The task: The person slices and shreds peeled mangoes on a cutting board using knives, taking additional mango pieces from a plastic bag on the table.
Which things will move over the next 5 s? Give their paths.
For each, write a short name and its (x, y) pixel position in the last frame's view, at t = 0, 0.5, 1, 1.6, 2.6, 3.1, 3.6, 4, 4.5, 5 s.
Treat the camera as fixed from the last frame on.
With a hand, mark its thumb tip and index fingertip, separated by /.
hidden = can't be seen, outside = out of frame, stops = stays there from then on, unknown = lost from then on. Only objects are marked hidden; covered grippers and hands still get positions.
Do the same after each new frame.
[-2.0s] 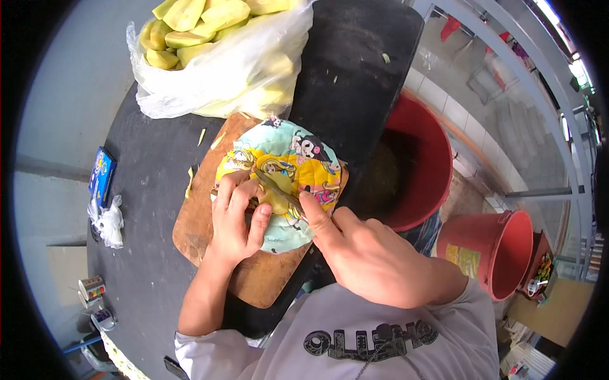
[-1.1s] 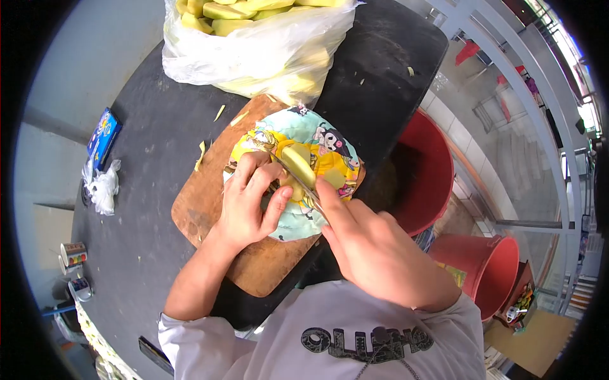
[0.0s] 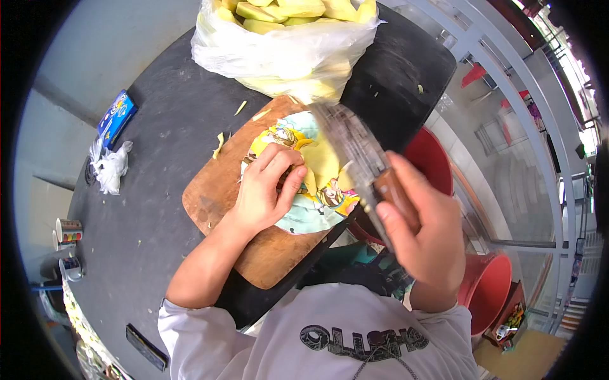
multi-blade knife with wooden handle: (364, 161) (404, 131) (419, 160) (413, 173) (408, 180) (366, 155) (351, 157) (344, 159) (339, 159) (336, 160)
peeled mango piece: (314, 163) (321, 160) (342, 169) (336, 165) (322, 164) (307, 163) (310, 154) stops
left hand: (304, 172)/(299, 163) (317, 177)/(307, 142) (351, 186)/(351, 142) (343, 183)/(345, 157) (331, 181)/(335, 163) (303, 187)/(304, 170) (311, 179)/(310, 169) (306, 175)/(310, 162) (306, 177)/(310, 162) (302, 180)/(306, 165)
right hand: (383, 208)/(391, 158) (410, 160)/(419, 131) (421, 191)/(432, 165) (416, 203)/(427, 178) (416, 213)/(425, 187) (390, 184)/(389, 151) (374, 186)/(366, 151) (368, 189)/(360, 155) (368, 190)/(358, 155) (363, 188)/(350, 154)

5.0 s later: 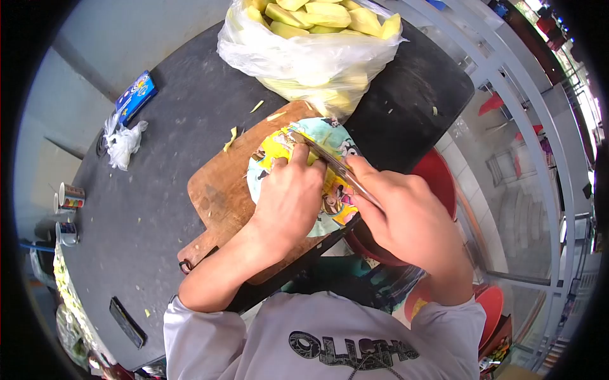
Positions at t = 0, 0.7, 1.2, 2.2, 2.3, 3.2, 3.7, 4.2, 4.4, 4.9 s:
multi-blade knife with wooden handle: (340, 168) (333, 166) (324, 167) (328, 173) (321, 171) (314, 165) (317, 176) (315, 174) (328, 166) (331, 174)
peeled mango piece: (314, 160) (314, 157) (312, 155) (316, 150) (316, 153) (314, 153) (312, 157) (308, 161) (307, 165) (303, 165)
left hand: (306, 184)/(311, 170) (306, 184)/(309, 175) (302, 185)/(304, 180) (309, 185)/(305, 178) (300, 184)/(299, 183) (300, 187)/(299, 179) (297, 190)/(297, 186) (296, 188)/(297, 184) (295, 186)/(295, 174) (294, 182)/(295, 165)
right hand: (362, 199)/(355, 164) (353, 190)/(354, 161) (336, 199)/(336, 168) (344, 198)/(341, 163) (332, 198)/(328, 166) (327, 189)/(325, 155) (336, 206)/(334, 169) (331, 202)/(332, 163) (345, 199)/(347, 161) (345, 205)/(347, 169)

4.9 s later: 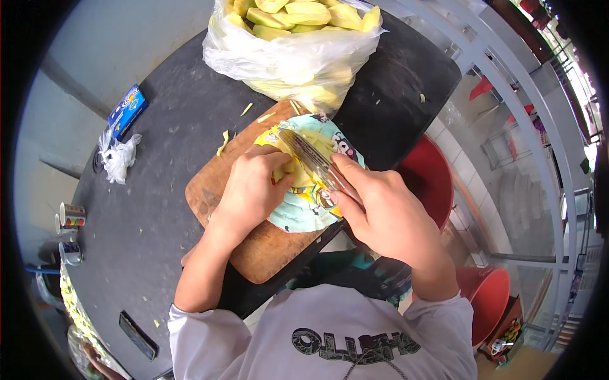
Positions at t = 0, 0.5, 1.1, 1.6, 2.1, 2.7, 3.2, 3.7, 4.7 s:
multi-blade knife with wooden handle: (322, 166) (322, 168) (316, 172) (310, 166) (308, 167) (311, 172) (306, 172) (298, 171) (301, 173)
peeled mango piece: (295, 161) (301, 159) (310, 156) (306, 155) (307, 155) (308, 151) (307, 147) (306, 148) (293, 158)
left hand: (288, 178)/(287, 162) (293, 184)/(293, 169) (296, 187)/(300, 178) (298, 185)/(299, 179) (297, 188)/(295, 184) (296, 190)/(296, 184) (293, 190)/(294, 185) (293, 189)/(292, 186) (258, 179)/(267, 166)
right hand: (338, 195)/(338, 160) (337, 200)/(338, 169) (338, 217)/(340, 181) (329, 195)/(329, 169) (327, 198)/(327, 169) (328, 197)/(325, 167) (316, 201)/(314, 172) (315, 190)/(320, 180) (314, 189)/(315, 166)

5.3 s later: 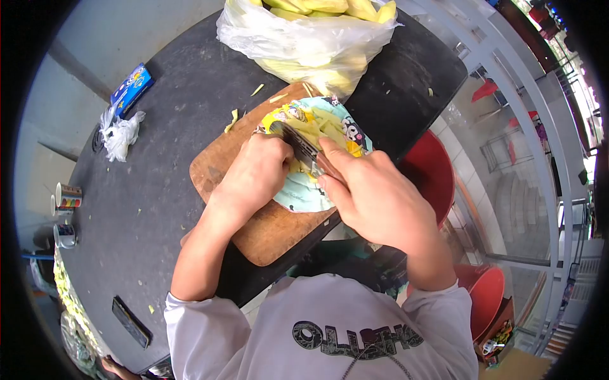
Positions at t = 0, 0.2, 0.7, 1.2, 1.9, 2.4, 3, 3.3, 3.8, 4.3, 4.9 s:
multi-blade knife with wooden handle: (310, 155) (308, 153) (307, 155) (308, 160) (405, 158) (475, 186) (433, 185) (425, 190) (409, 194) (403, 196) (402, 204)
peeled mango piece: (309, 136) (311, 133) (310, 130) (311, 130) (315, 142) (411, 158) hidden hidden hidden hidden hidden
round cartoon-print cloth: (310, 155) (310, 155) (310, 155) (310, 155) (315, 153) (391, 161) (440, 139) (418, 124) (316, 160) (319, 159) (320, 141)
left hand: (281, 166)/(286, 161) (281, 165)/(286, 161) (277, 165)/(283, 160) (276, 165)/(282, 158) (272, 163)/(270, 134) (393, 159)/(402, 130) (468, 126)/(475, 98) (459, 82)/(471, 50) (265, 174)/(270, 153) (284, 133)/(285, 107) (305, 130)/(310, 96)
right hand: (324, 185)/(321, 152) (325, 175)/(324, 143) (323, 170)/(325, 136) (322, 176)/(321, 153) (417, 181)/(415, 152) (475, 208)/(480, 192) (437, 195)/(443, 190) (422, 202)/(427, 199) (406, 209)/(412, 204) (401, 210)/(407, 204) (399, 214)/(407, 205)

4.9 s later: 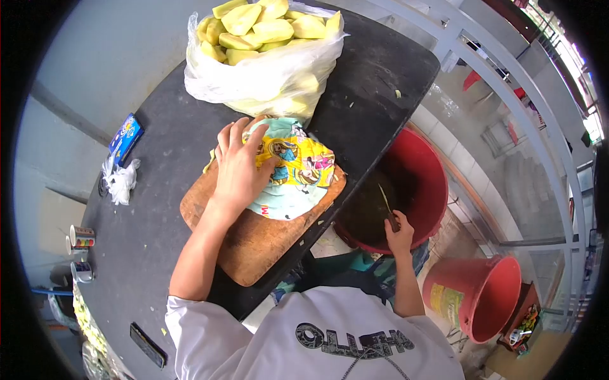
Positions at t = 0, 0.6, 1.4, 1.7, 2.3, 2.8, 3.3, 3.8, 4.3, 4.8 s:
multi-blade knife with wooden handle: (390, 211) (391, 202) (429, 211) (426, 215) (425, 220) (410, 219) (395, 212) (403, 188) (377, 99) (353, 96)
left hand: (267, 161)/(264, 130) (305, 211)/(300, 176) (409, 209)/(434, 206) (397, 186)/(425, 175) (393, 186)/(407, 169) (398, 170)/(397, 170) (298, 197)/(289, 161) (299, 194)/(288, 161) (292, 196)/(285, 162) (291, 196)/(285, 163)
right hand: (388, 222)/(395, 212) (391, 221)/(396, 212) (426, 231)/(429, 221) (426, 234)/(428, 225) (427, 243)/(429, 232) (412, 244)/(418, 233) (400, 229)/(405, 219) (405, 206)/(411, 199) (383, 122)/(380, 102) (353, 118)/(350, 100)

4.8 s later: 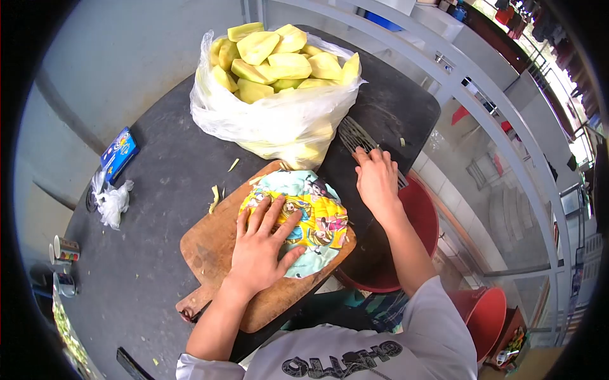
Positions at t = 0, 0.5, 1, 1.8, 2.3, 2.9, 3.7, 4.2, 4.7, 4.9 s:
multi-blade knife with wooden handle: (364, 145) (370, 157) (367, 156) (370, 156) (370, 156) (370, 156) (370, 156) (365, 151) (375, 151) (393, 156)
left hand: (304, 248)/(298, 214) (305, 249)/(298, 214) (303, 248)/(298, 214) (304, 249)/(298, 214) (304, 247)/(299, 213) (303, 249)/(299, 215) (302, 248)/(298, 213) (301, 245)/(296, 212) (300, 241)/(294, 209) (282, 208)/(282, 191)
right hand: (362, 168)/(361, 150) (399, 168)/(395, 150) (396, 174)/(390, 161) (407, 235)/(414, 218) unknown

